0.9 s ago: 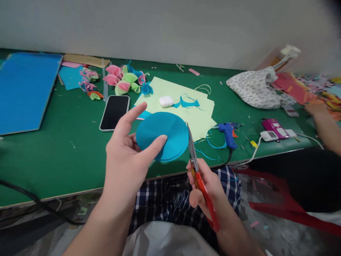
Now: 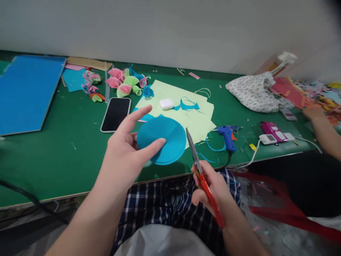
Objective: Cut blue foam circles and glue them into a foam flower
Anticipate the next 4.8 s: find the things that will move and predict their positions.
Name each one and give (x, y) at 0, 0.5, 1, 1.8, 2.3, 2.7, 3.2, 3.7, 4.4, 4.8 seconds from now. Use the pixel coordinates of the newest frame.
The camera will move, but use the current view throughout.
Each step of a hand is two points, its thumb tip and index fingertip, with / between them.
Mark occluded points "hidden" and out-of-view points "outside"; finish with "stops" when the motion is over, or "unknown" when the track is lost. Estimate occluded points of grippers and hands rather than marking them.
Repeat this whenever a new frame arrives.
red and yellow handled scissors: (201, 175) (208, 148) (204, 154) (200, 175) (200, 176) (200, 177) (201, 177) (203, 180) stops
large blue foam circle: (161, 141) (177, 160) (176, 151) (166, 160) (167, 160) (167, 160) (167, 161) (165, 162) (168, 165) (169, 166)
left hand: (165, 140)/(149, 108) (179, 159)/(175, 127) (178, 148)/(157, 125) (168, 156)/(160, 120) (170, 156)/(161, 120) (168, 159)/(160, 120) (168, 158)/(162, 122) (167, 159)/(163, 119) (166, 165)/(165, 124) (174, 161)/(172, 124)
right hand: (183, 198)/(192, 172) (189, 156)/(196, 145) (184, 156)/(194, 149) (183, 199)/(184, 164) unknown

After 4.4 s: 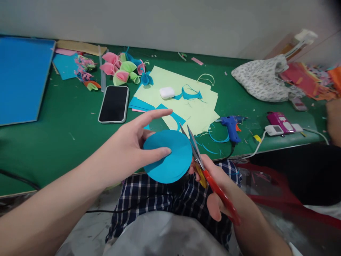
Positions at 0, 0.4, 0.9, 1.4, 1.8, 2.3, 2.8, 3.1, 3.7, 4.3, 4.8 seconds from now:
red and yellow handled scissors: (204, 171) (205, 172) (205, 173) (207, 175) (209, 176) (210, 174) (211, 165) (212, 148) (219, 144) (218, 142) (218, 141)
large blue foam circle: (168, 156) (169, 157) (167, 159) (165, 161) (164, 163) (165, 160) (167, 157) (176, 143) (184, 144) (182, 148) (182, 148)
left hand: (166, 156)/(164, 112) (174, 152)/(172, 113) (173, 153)/(172, 115) (169, 154)/(170, 116) (175, 155)/(175, 119) unknown

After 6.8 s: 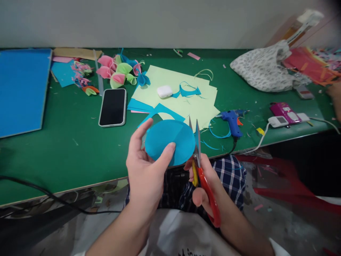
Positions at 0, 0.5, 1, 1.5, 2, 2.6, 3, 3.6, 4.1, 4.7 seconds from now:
red and yellow handled scissors: (199, 168) (200, 168) (202, 168) (204, 171) (211, 156) (189, 111) (196, 115) stops
large blue foam circle: (170, 142) (169, 142) (167, 141) (163, 141) (163, 141) (160, 111) (160, 111) (148, 104) (152, 107) (154, 110)
left hand: (173, 142)/(149, 121) (174, 140)/(150, 119) (172, 140)/(149, 114) (169, 141)/(150, 112) (166, 141)/(153, 113) (162, 111)/(159, 95) (161, 107)/(159, 103) (149, 102)/(142, 92) (154, 106)/(146, 93) (155, 108)/(148, 96)
right hand: (202, 208)/(185, 161) (192, 198)/(188, 164) (196, 165)/(190, 166) (191, 202)/(194, 169) (213, 179)/(199, 149) (190, 111)/(191, 104) (167, 104)/(174, 111) (180, 96)/(182, 101) (183, 93)/(184, 94) (179, 162)/(183, 140)

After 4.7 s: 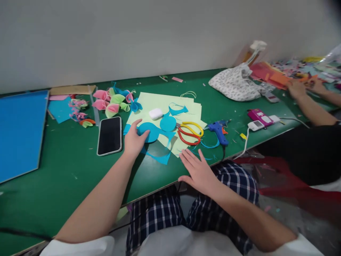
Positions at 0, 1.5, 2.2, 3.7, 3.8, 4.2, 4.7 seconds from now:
thin curved blue foam scrap: (210, 146) (201, 172) hidden hidden hidden hidden hidden
right hand: (178, 178)/(178, 156) (192, 185)/(192, 165) (195, 184)/(191, 171) unknown

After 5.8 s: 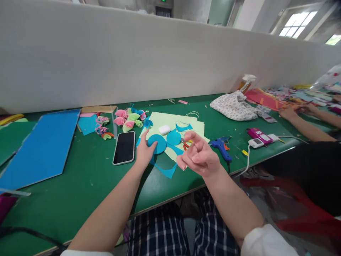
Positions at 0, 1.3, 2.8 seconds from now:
left hand: (156, 141)/(147, 130) (161, 141)/(157, 135) (164, 141)/(159, 134)
right hand: (191, 160)/(186, 141) (173, 153)/(158, 151) (162, 156)/(153, 149)

